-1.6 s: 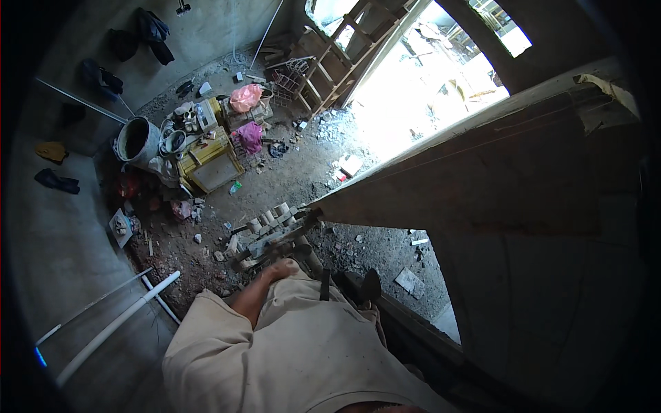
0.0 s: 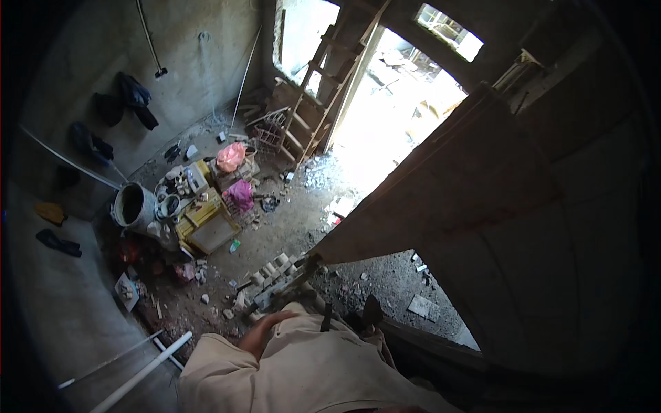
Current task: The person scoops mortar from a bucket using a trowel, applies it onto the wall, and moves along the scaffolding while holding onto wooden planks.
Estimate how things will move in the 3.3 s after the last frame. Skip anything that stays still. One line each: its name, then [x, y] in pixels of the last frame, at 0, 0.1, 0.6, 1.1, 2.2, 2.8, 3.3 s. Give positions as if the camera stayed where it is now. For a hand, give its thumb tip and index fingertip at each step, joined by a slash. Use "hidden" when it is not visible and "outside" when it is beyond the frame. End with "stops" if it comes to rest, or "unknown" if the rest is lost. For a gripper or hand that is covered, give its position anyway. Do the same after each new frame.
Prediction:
pointed metal trowel: [372, 312] [374, 312] [372, 314] [374, 316] [369, 309] [387, 319] [380, 293]
left hand: [288, 306]/[287, 297] [263, 319]/[255, 307] [310, 272]/[320, 274] [271, 310]/[265, 303] [254, 335]/[256, 332] [281, 336]/[275, 324] [292, 389]/[277, 391]
right hand: [366, 327]/[370, 330] [365, 329]/[369, 332] [369, 333]/[373, 335] [365, 334]/[370, 336] [361, 327]/[367, 327] [381, 341]/[383, 338] [382, 309]/[383, 307]

